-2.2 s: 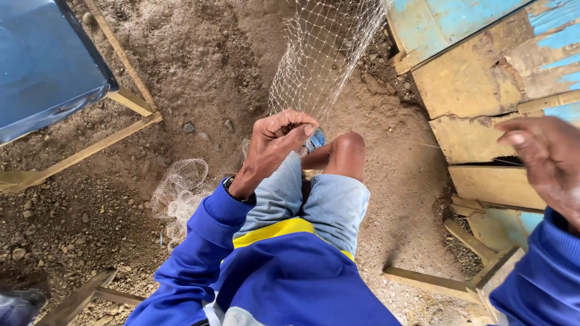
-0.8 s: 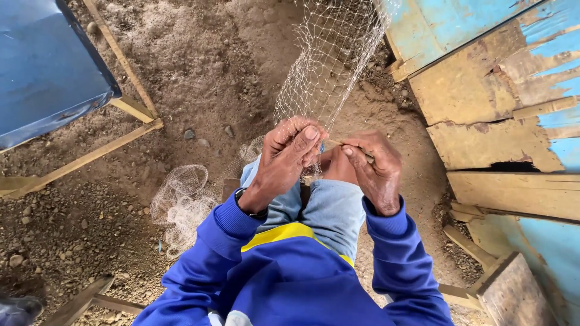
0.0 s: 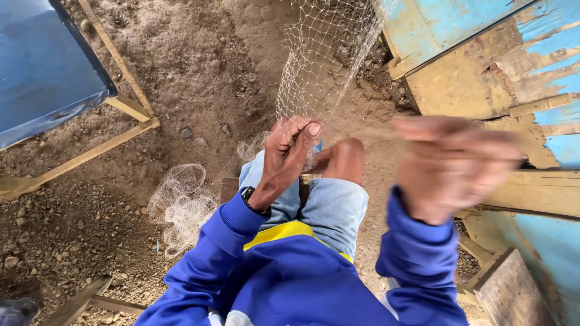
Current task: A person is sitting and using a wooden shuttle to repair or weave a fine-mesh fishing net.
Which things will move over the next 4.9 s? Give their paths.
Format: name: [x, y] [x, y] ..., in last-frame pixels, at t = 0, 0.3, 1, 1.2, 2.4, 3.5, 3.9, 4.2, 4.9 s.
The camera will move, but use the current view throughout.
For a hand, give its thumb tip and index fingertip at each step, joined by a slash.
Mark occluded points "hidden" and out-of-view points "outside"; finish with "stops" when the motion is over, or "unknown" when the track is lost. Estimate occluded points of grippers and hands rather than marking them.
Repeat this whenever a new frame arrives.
white fine-mesh fishing net: [317, 71] [312, 71] [313, 71] [310, 72] [307, 71] [328, 70] [337, 67] [335, 68] [342, 76]
wooden netting shuttle: [426, 139] [388, 146] [475, 61] [464, 53] [467, 58] hidden hidden [369, 148] [385, 205]
left hand: [316, 128]/[322, 133] [312, 132]/[319, 129] [312, 134]/[315, 133] [312, 135]/[314, 135] [307, 131]/[310, 136] [329, 129]/[329, 133] [323, 133]/[329, 134] [327, 131]/[332, 137] [334, 137]/[338, 142]
right hand: [490, 158]/[459, 141] [370, 166]/[372, 140] [485, 3]/[465, 16] outside/[453, 6] [477, 5]/[462, 10] [251, 260]/[239, 248] [375, 135]/[359, 126] [349, 138]/[352, 132] [346, 156]/[366, 129]

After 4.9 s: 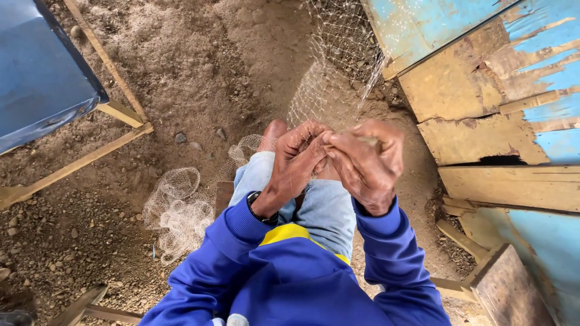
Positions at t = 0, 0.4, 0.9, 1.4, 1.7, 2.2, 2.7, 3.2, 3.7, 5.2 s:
white fine-mesh fishing net: [333, 77] [328, 76] [324, 76] [328, 76] [327, 78] [327, 79] [325, 80] stops
wooden netting shuttle: [379, 204] [393, 251] [390, 158] [377, 141] [377, 153] [370, 147] [366, 151] stops
left hand: [328, 138]/[331, 142] [325, 137]/[325, 149] [344, 154]/[332, 130] [333, 148]/[332, 135] [330, 151]/[333, 143] [333, 143]/[331, 138] [328, 147]/[330, 147] [333, 140]/[335, 141] [328, 142]/[331, 141] [325, 139]/[330, 136]
right hand: [340, 156]/[359, 129] [397, 299]/[401, 290] [363, 157]/[361, 149] [353, 132]/[346, 129] [352, 137]/[347, 136] [350, 129]/[344, 131] [346, 129]/[341, 130] [349, 130]/[345, 132] stops

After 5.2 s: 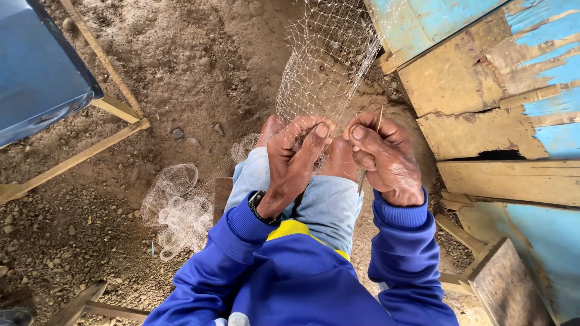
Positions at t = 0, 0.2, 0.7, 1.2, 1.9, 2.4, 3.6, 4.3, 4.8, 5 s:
white fine-mesh fishing net: [324, 77] [324, 77] [324, 77] [327, 78] [338, 75] [338, 77] [334, 77] stops
wooden netting shuttle: [371, 149] [372, 150] [423, 161] [488, 175] [426, 162] [389, 154] hidden [495, 261] [514, 241] [524, 201]
left hand: [326, 135]/[331, 132] [330, 132]/[336, 128] [332, 135]/[338, 134] [328, 129]/[334, 125] [339, 135]/[344, 130] [339, 136]/[344, 130] [336, 136]/[340, 142] [334, 129]/[338, 131] stops
right hand: [352, 128]/[347, 129] [356, 130]/[346, 128] [374, 160]/[366, 157] [475, 162]/[454, 157] [351, 139]/[351, 128] [359, 129]/[357, 127] [353, 134]/[350, 132] [478, 255]/[472, 231] outside/[553, 234] outside/[561, 174]

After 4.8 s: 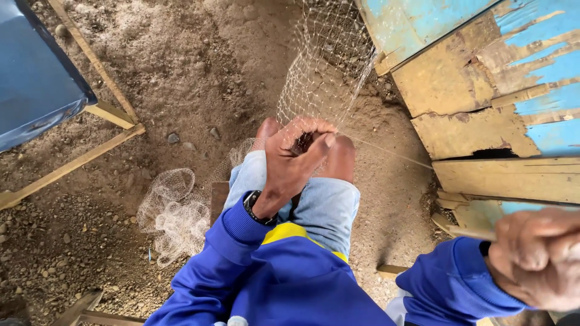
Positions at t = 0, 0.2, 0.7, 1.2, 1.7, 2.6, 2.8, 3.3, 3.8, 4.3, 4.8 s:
white fine-mesh fishing net: [326, 77] [326, 76] [330, 76] [325, 62] [301, 36] [307, 7] [310, 8] [313, 14] [319, 17] [320, 26] [326, 25]
wooden netting shuttle: [507, 237] [516, 198] [521, 158] [536, 154] [464, 195] [405, 61] [406, 47] [410, 41] [353, 83] [367, 100] [366, 108]
left hand: [331, 136]/[334, 132] [330, 134]/[332, 132] [335, 139]/[336, 137] [331, 129]/[329, 131] [296, 104]/[304, 103] [280, 101]/[305, 97] [286, 101]/[304, 99] [294, 105]/[303, 112] [299, 112]/[306, 107] [296, 96]/[300, 103] [328, 87]/[326, 89]
right hand: [573, 233]/[546, 230] [571, 179]/[552, 170] outside/[561, 112] [564, 118]/[532, 107] [467, 189]/[462, 180] [373, 76]/[364, 66] [373, 61]/[361, 48] [384, 51]/[377, 44] [348, 66]/[325, 58] [340, 88]/[334, 88] [331, 92]/[331, 87]

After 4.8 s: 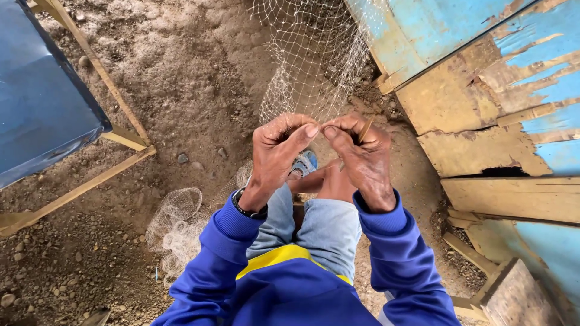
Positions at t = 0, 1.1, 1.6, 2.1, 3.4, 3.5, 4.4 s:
white fine-mesh fishing net: [315, 71] [304, 71] [308, 74] [309, 71] [331, 77] [333, 77] [311, 71]
wooden netting shuttle: [357, 143] [349, 149] [345, 152] [357, 151] [337, 149] [341, 147] [372, 129]
left hand: [318, 126]/[317, 127] [306, 126]/[309, 131] [312, 133]/[315, 137] [311, 139]/[315, 149] [328, 139]/[326, 149] [330, 142]/[324, 149] [308, 133]/[318, 135]
right hand: [323, 129]/[323, 125] [317, 133]/[314, 121] [324, 134]/[320, 135] [346, 127]/[338, 141] [341, 131]/[339, 136] [343, 130]/[342, 137] [352, 121]/[346, 111]

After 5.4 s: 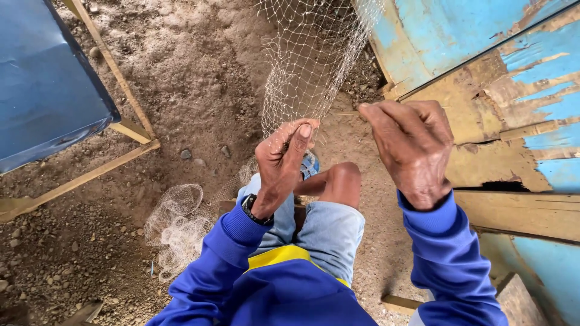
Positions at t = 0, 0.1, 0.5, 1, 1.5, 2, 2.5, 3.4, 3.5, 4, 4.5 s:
white fine-mesh fishing net: [308, 68] [306, 69] [308, 74] [314, 77] [319, 86] [327, 106] [334, 114] [334, 117] [335, 116] [328, 112] [325, 104]
wooden netting shuttle: [399, 109] [399, 102] [394, 93] [334, 151] [543, 252] hidden hidden [290, 305] [272, 313] [221, 284] hidden
left hand: [308, 129]/[318, 117] [307, 129]/[315, 117] [310, 133]/[318, 122] [308, 137]/[317, 135] [305, 146]/[316, 150] [315, 160]/[322, 163] [329, 180]/[331, 177] [328, 184]/[326, 184] [327, 183]/[327, 186] [322, 179]/[323, 183] [327, 167]/[324, 169]
right hand: [371, 113]/[361, 111] [367, 112]/[359, 106] [363, 121]/[350, 110] [342, 176]/[333, 183] outside [360, 265]/[356, 247] [342, 280]/[335, 263] [286, 318]/[272, 302] outside/[255, 310] [211, 294]/[185, 274] [414, 148]/[423, 147]

